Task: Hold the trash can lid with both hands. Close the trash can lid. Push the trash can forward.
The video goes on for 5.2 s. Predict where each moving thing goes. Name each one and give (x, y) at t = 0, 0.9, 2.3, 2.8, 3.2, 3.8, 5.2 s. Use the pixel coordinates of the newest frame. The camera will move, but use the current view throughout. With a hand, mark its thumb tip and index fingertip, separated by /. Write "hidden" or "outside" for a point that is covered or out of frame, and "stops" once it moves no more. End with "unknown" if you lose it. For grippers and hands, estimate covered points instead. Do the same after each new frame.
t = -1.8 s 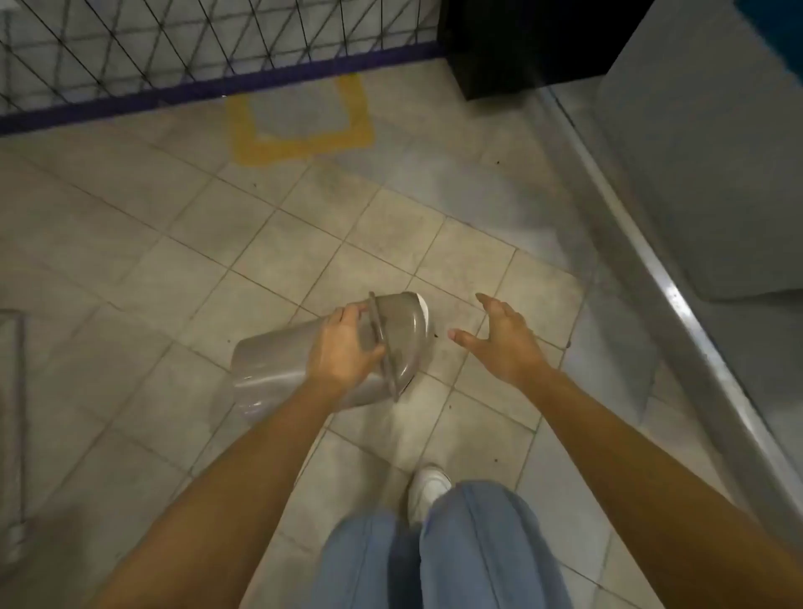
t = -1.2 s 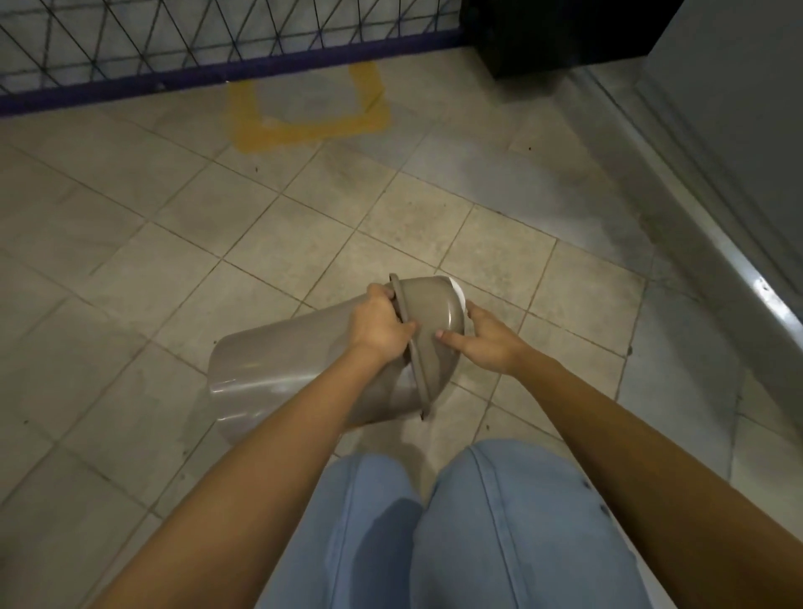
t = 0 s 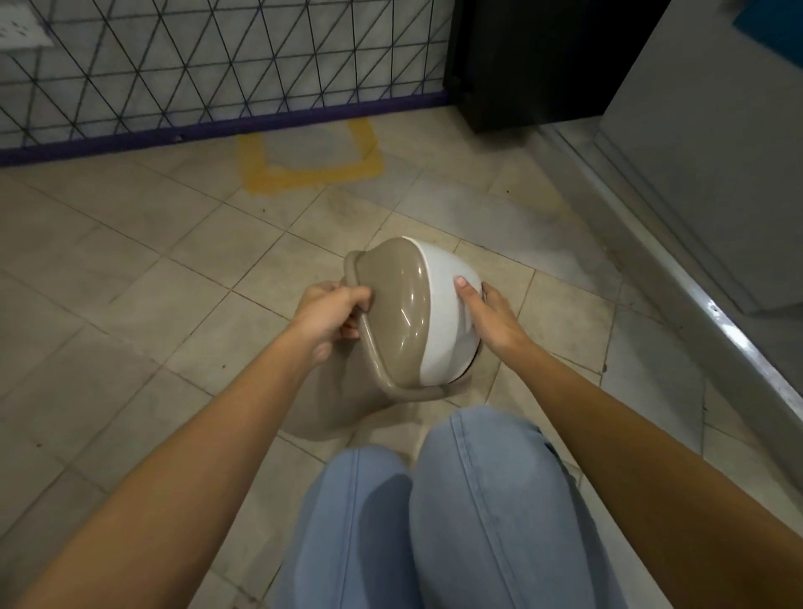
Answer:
beige trash can with white swing lid: (391, 333) (398, 331) (381, 332) (373, 303) (366, 276) (361, 247) (344, 188)
left hand: (367, 306)/(358, 299) (315, 337)/(320, 325) (352, 405)/(307, 305) (348, 368)/(301, 284) (339, 334)/(299, 259) (341, 298)/(290, 224) (327, 233)/(282, 168)
right hand: (457, 272)/(476, 279) (462, 283)/(463, 301) (429, 394)/(432, 285) (419, 355)/(428, 265) (407, 324)/(427, 238) (405, 285)/(412, 208) (386, 228)/(397, 154)

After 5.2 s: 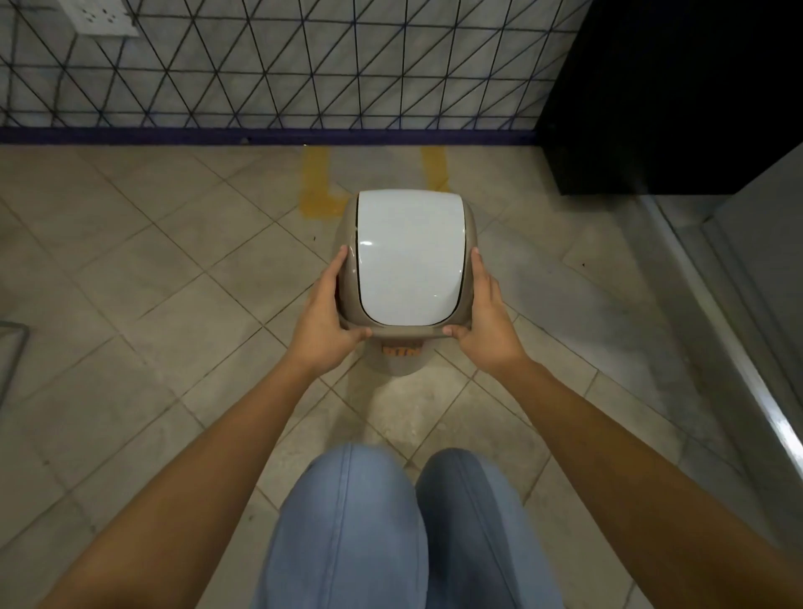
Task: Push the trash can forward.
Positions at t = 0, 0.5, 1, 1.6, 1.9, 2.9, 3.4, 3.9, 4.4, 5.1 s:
beige trash can with white swing lid: (406, 279) (400, 246) (407, 222) (409, 194) (410, 177) (398, 145) (392, 139) (398, 136) (400, 121) (396, 106)
left hand: (376, 330)/(340, 247) (371, 297)/(333, 225) (371, 264)/(334, 217) (380, 233)/(339, 179) (387, 218)/(356, 162) (374, 186)/(350, 137) (365, 179)/(343, 130) (370, 175)/(353, 123) (373, 156)/(353, 110) (374, 140)/(350, 98)
right hand: (445, 331)/(478, 250) (432, 296)/(461, 234) (435, 268)/(461, 221) (440, 236)/(464, 184) (438, 220)/(462, 167) (427, 180)/(442, 137) (420, 175)/(435, 130) (425, 176)/(442, 131) (426, 157)/(439, 113) (424, 141)/(440, 93)

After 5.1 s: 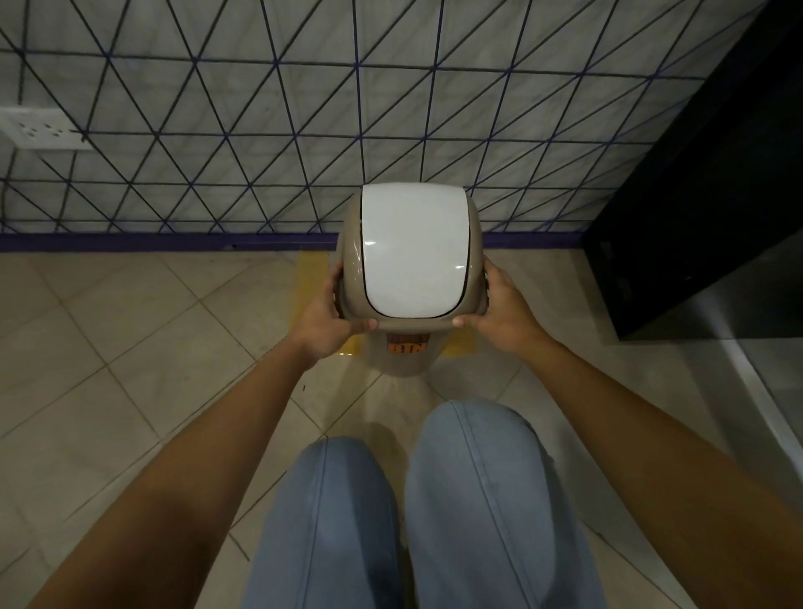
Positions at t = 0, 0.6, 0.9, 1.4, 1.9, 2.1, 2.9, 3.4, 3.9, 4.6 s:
beige trash can with white swing lid: (410, 274) (408, 248) (408, 237) (404, 227) (394, 207) (393, 202) (391, 202) (389, 203) stops
left hand: (379, 325)/(348, 257) (375, 290)/(345, 242) (376, 278)/(343, 236) (387, 268)/(341, 220) (380, 257)/(328, 183) (372, 249)/(328, 177) (367, 245)/(340, 194) (365, 247)/(334, 199) (366, 244)/(321, 166) (364, 245)/(326, 177)
right hand: (449, 322)/(472, 251) (446, 288)/(472, 227) (443, 277)/(470, 218) (438, 268)/(464, 204) (426, 249)/(453, 175) (425, 244)/(452, 170) (425, 239)/(454, 202) (424, 239)/(445, 200) (419, 242)/(448, 166) (422, 237)/(447, 167)

